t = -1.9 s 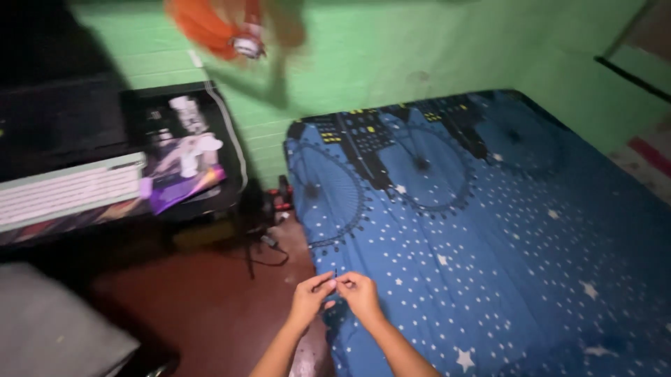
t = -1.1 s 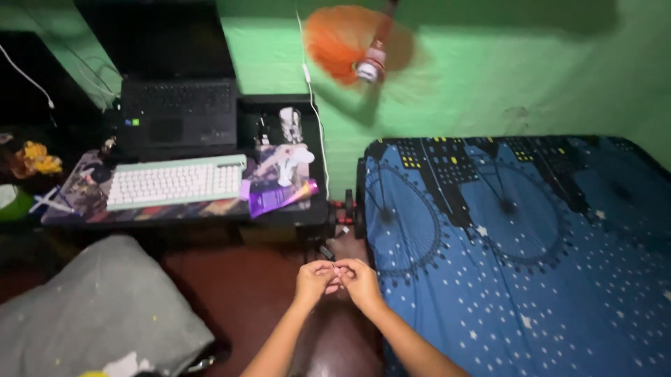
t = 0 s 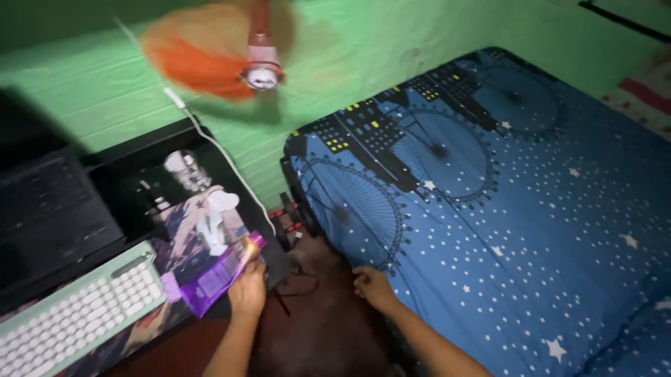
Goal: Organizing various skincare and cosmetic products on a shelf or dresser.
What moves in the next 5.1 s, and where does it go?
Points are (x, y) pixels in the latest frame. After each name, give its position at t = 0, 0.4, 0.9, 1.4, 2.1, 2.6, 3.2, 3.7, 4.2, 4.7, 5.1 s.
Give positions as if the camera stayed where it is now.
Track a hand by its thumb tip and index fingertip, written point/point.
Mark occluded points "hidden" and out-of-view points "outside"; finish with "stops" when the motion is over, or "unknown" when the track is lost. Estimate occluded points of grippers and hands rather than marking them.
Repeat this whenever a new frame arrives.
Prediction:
blue star-patterned bed sheet: (545, 215) (545, 215) (545, 215) (545, 215) (491, 188) (494, 193) (496, 194) (504, 215) (521, 225) (550, 230) (569, 222)
left hand: (263, 273)/(264, 266) (268, 273)/(265, 266) (298, 240)/(300, 232) (321, 214)/(323, 209) (320, 206)/(321, 205) (318, 209)/(317, 211) (329, 215)/(328, 214) (382, 280)/(391, 269) (403, 325)/(415, 318) (423, 318)/(426, 317) (482, 340)/(488, 344)
right hand: (356, 281)/(353, 271) (353, 266)/(347, 254) (351, 241)/(350, 231) (374, 245)/(384, 233) (358, 270)/(360, 262) unknown

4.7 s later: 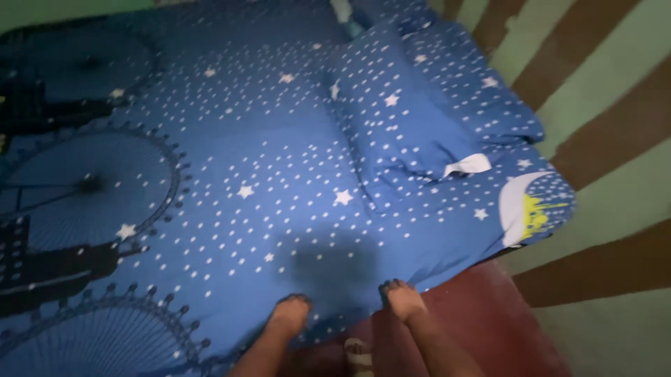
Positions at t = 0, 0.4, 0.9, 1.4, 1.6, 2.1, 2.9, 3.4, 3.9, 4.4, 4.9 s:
blue star-patterned bed sheet: (241, 152) (228, 143) (232, 139) (240, 136) (234, 131) (234, 147) (249, 161) (235, 168) (241, 164) (226, 155) (230, 151)
left hand: (304, 317)/(305, 312) (345, 269)/(351, 263) (382, 244)/(385, 237) (433, 274)/(430, 257) (437, 283)/(431, 264) (444, 271)/(440, 254) (440, 283)/(436, 279) (387, 297)/(390, 290) (363, 302)/(364, 296) (342, 268)/(339, 265) (339, 250)/(337, 249)
right hand: (393, 296)/(385, 288) (426, 268)/(416, 254) (443, 245)/(439, 233) (520, 255)/(513, 235) (522, 255)/(514, 235) (506, 237)/(495, 220) (515, 241)/(513, 239) (474, 258)/(466, 253) (433, 272)/(427, 269) (415, 247)/(404, 249) (414, 219)/(393, 237)

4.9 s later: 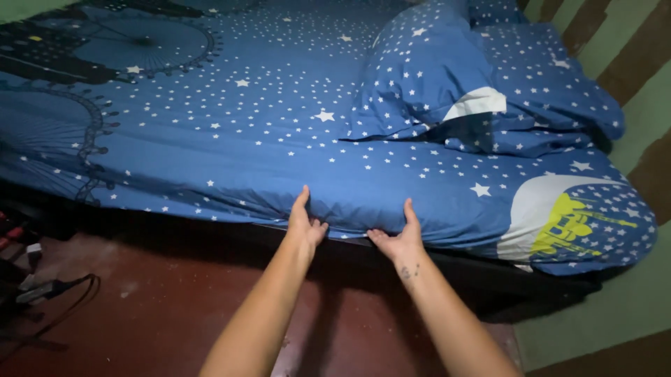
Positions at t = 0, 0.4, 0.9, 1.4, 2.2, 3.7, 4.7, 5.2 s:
blue star-patterned bed sheet: (273, 75) (272, 67) (275, 79) (266, 70) (280, 70) (260, 62) (245, 62) (249, 54)
left hand: (304, 186)/(310, 198) (299, 179)/(315, 181) (356, 216)/(355, 216) (469, 279)/(479, 264) (479, 275)/(455, 248) (212, 187)/(199, 184) (155, 164)/(181, 165) (168, 161)/(189, 159)
right hand: (410, 199)/(380, 221) (396, 209)/(385, 208) (438, 255)/(426, 254) (527, 266)/(525, 267) (612, 231)/(584, 216) (276, 201)/(271, 198) (216, 176)/(205, 193) (229, 174)/(224, 181)

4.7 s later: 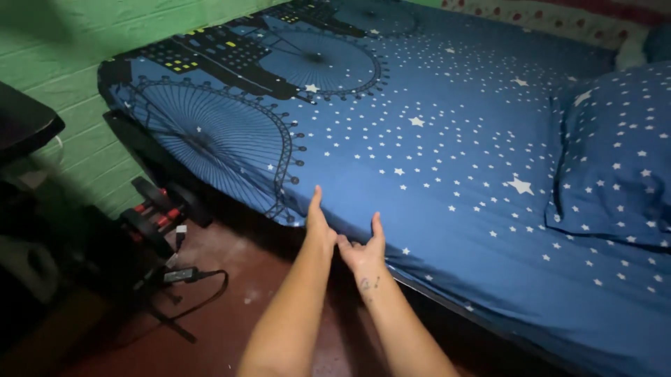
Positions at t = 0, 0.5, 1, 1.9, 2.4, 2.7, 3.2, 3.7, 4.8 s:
blue star-patterned bed sheet: (440, 105) (444, 97) (425, 116) (440, 114) (427, 98) (433, 102) (419, 100) (397, 99) (286, 112)
left hand: (319, 185)/(332, 187) (327, 183)/(340, 182) (300, 185)/(257, 181) (255, 163)/(240, 157) (218, 146)/(220, 152) (214, 140)/(223, 150) (223, 142)/(202, 152) (244, 150)/(227, 132) (151, 278)/(148, 258)
right hand: (377, 213)/(350, 222) (383, 211)/(366, 212) (388, 232)/(374, 233) (282, 196)/(278, 195) (267, 171)/(251, 191) (265, 170)/(252, 192) (267, 170)/(250, 184) (237, 162)/(241, 148) (175, 292)/(157, 258)

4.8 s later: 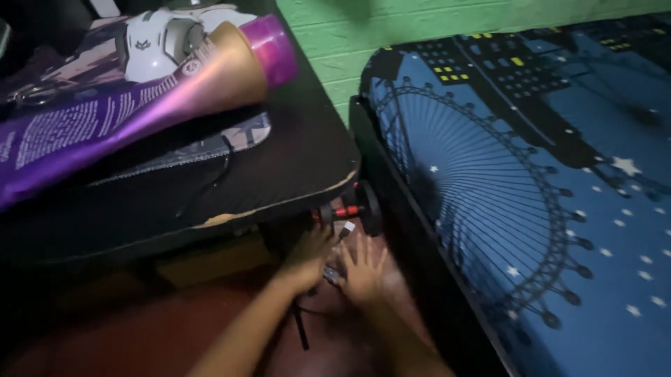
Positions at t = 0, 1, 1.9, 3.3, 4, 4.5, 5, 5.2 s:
black power adapter with cable: (332, 275) (332, 275) (399, 287) (624, 4) outside hidden hidden hidden
left hand: (330, 255)/(337, 235) (323, 320)/(323, 294) (395, 274)/(398, 269) outside outside (358, 122)/(415, 146) (374, 111)/(442, 173) (426, 57)/(397, 196)
right hand: (336, 278)/(342, 239) (335, 291)/(347, 286) (386, 314)/(402, 268) (506, 82)/(532, 71) outside unknown

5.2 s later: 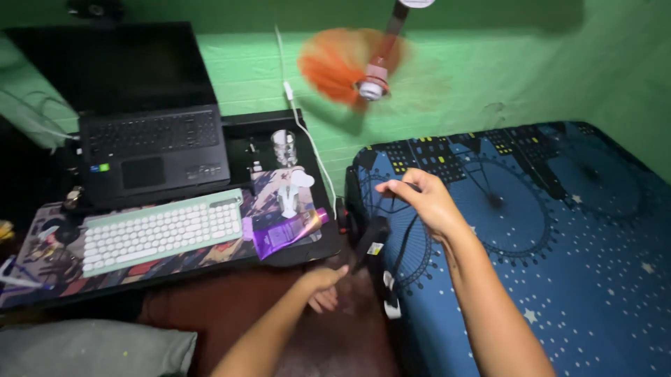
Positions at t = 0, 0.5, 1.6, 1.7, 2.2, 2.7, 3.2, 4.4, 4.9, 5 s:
black power adapter with cable: (372, 241) (369, 229) (349, 247) (347, 248) (326, 264) (335, 271) (321, 250) (335, 198) (354, 204) (356, 201)
left hand: (346, 257)/(337, 294) (394, 237)/(387, 218) (358, 198)/(355, 224) (354, 199)/(349, 225) (302, 207)/(297, 237) (333, 210)/(325, 235) (268, 191)/(278, 219) (306, 163)/(319, 175) (343, 167)/(348, 182) (345, 165)/(349, 181)
right hand: (390, 185)/(401, 194) (367, 190)/(376, 200) (374, 264)/(354, 310) (371, 267)/(339, 308) (384, 245)/(346, 257) (327, 311)/(325, 246) (328, 277)/(328, 266) (333, 220)/(339, 209) (357, 218)/(362, 223) (358, 216)/(363, 221)

